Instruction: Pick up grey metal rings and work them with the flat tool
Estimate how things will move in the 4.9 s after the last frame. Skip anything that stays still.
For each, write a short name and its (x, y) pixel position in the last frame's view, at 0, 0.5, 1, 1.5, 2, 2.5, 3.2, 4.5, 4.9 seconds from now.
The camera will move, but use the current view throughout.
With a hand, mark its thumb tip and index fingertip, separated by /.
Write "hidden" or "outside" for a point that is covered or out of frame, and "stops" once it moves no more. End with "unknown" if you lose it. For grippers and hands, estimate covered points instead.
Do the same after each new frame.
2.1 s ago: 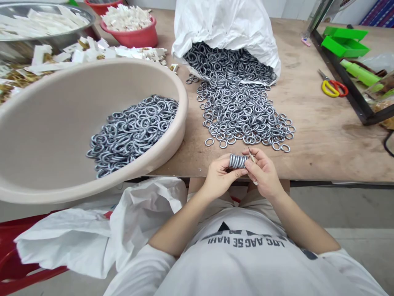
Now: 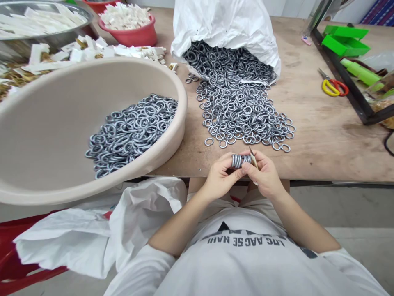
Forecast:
flat blade tool with pale handle: (254, 158) (254, 158) (253, 158) (253, 159) (253, 159) (253, 159) (255, 155) (254, 159) (261, 151)
right hand: (243, 165)/(241, 156) (242, 165)/(241, 156) (243, 165)/(241, 156) (242, 165)/(240, 156) (243, 165)/(241, 157) (242, 165)/(241, 156) (247, 160)/(243, 154) (243, 165)/(243, 158) (253, 153)/(249, 153)

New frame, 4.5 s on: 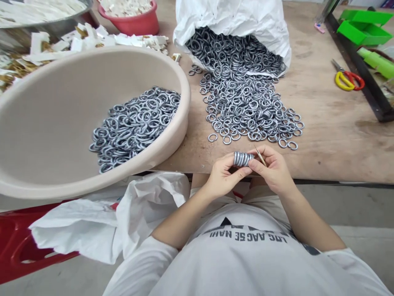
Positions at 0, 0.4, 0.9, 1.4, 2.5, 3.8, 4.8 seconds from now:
flat blade tool with pale handle: (260, 156) (268, 149) (256, 161) (260, 154) (281, 147) (255, 161) (224, 127)
stack of grey metal rings: (243, 159) (241, 158) (240, 157) (243, 160) (241, 155) (244, 159) (203, 126)
left hand: (251, 170)/(250, 165) (249, 168)/(249, 163) (247, 166)/(247, 161) (250, 170)/(249, 165) (247, 164)/(247, 160) (247, 172)/(252, 171) (198, 137)/(205, 144)
right hand: (248, 162)/(248, 156) (259, 151)/(254, 150) (252, 166)/(255, 170) (257, 157)/(257, 163) (273, 152)/(273, 151) (244, 167)/(241, 154) (203, 143)/(198, 126)

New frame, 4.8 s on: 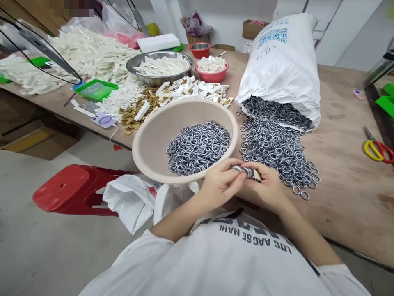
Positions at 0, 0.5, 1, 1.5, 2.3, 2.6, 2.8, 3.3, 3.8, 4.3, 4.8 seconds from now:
flat blade tool with pale handle: (256, 174) (218, 150) (215, 149) (267, 168) (270, 179) (276, 173) (270, 179) (262, 183) (262, 181) (279, 178) (278, 178)
stack of grey metal rings: (245, 171) (204, 152) hidden hidden hidden hidden hidden hidden hidden hidden hidden
left hand: (242, 179)/(244, 183) (204, 158)/(203, 167) (193, 158)/(197, 154) (242, 170)/(244, 166) (266, 172)/(263, 181) (265, 172)/(262, 182) (264, 171)/(261, 182) (262, 167)/(258, 177) (263, 167)/(258, 177) (258, 171)/(261, 174) (266, 174)/(264, 180)
right hand: (242, 180)/(241, 168) (207, 155)/(207, 144) (207, 155)/(208, 141) (260, 167)/(261, 171) (260, 181)/(263, 174) (269, 172)/(268, 174) (262, 179)/(264, 172) (258, 185)/(264, 190) (257, 183)/(263, 191) (275, 178)/(279, 178) (268, 178)/(269, 180)

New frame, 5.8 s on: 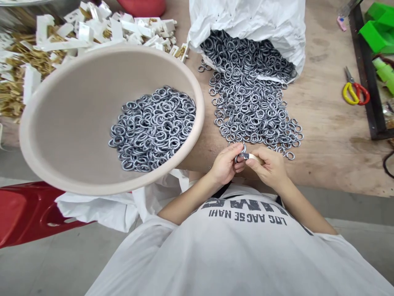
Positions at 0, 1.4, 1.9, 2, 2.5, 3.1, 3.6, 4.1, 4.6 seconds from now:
flat blade tool with pale handle: (249, 156) (265, 145) (259, 150) (259, 149) (250, 156) (270, 152) (283, 149) (266, 155) (268, 152)
grey metal ring: hidden (248, 151) (249, 149) (248, 150) (246, 149) (257, 158) (249, 155) hidden hidden
left hand: (246, 145)/(240, 153) (248, 149)/(248, 158) (248, 147)/(248, 163) (248, 146)/(247, 162) (248, 146)/(242, 161) (255, 157)/(247, 173) (250, 159)/(254, 146) (255, 150)/(253, 158) (255, 151)/(255, 156)
right hand: (246, 160)/(250, 165) (253, 145)/(252, 139) (248, 152)/(249, 150) (251, 150)/(250, 149) (247, 158)/(253, 166) (268, 141)/(267, 151) (279, 149)/(279, 150) (255, 154)/(255, 152) (257, 152)/(250, 148)

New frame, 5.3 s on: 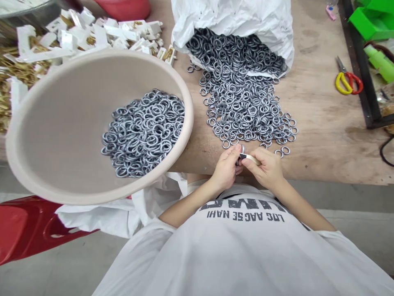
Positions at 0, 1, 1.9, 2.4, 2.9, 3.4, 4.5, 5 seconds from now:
flat blade tool with pale handle: (247, 157) (266, 148) (247, 160) (261, 142) (277, 151) (256, 159) (250, 163) (286, 147)
grey metal ring: (242, 150) (231, 154) hidden hidden hidden hidden hidden hidden
grey metal ring: hidden (257, 148) (242, 152) (248, 165) (244, 159) hidden hidden hidden
grey metal ring: (278, 154) (278, 154) (278, 154) (268, 154) (258, 155) (248, 156) (245, 156) (242, 161)
grey metal ring: (286, 150) (286, 150) (286, 150) (286, 150) (286, 150) (286, 150) (286, 150) (276, 154)
left hand: (243, 145)/(240, 155) (245, 150)/(241, 154) (242, 144)/(241, 157) (249, 153)/(244, 166) (244, 151)/(247, 156) (247, 150)/(246, 160) (247, 150)/(244, 159) (245, 154)/(242, 164)
right hand: (243, 161)/(250, 166) (258, 149)/(260, 153) (245, 163)/(249, 165) (259, 146)/(260, 155) (276, 154)/(277, 153) (247, 161)/(249, 155) (246, 168)/(252, 171) (278, 146)/(281, 146)

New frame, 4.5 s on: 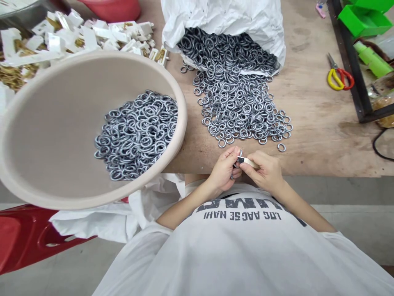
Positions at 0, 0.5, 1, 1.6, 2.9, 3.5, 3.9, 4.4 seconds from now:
flat blade tool with pale handle: (246, 161) (281, 143) (274, 149) (253, 155) (245, 160) (252, 148) (232, 150) (235, 143)
grey metal ring: (239, 154) (237, 158) (236, 165) hidden hidden hidden hidden hidden
grey metal ring: (281, 147) (272, 150) (264, 153) (241, 157) (238, 156) (243, 166) hidden hidden
left hand: (242, 147)/(239, 157) (239, 152)/(237, 162) (241, 151)/(238, 158) (241, 150)/(239, 160) (240, 152)/(239, 160) (243, 156)/(241, 167) unknown
right hand: (242, 166)/(248, 169) (273, 143)/(276, 143) (265, 150)/(266, 150) (244, 155)/(243, 155) (243, 164)/(246, 164) (250, 154)/(251, 158) (227, 156)/(228, 148) (228, 146)/(230, 149)

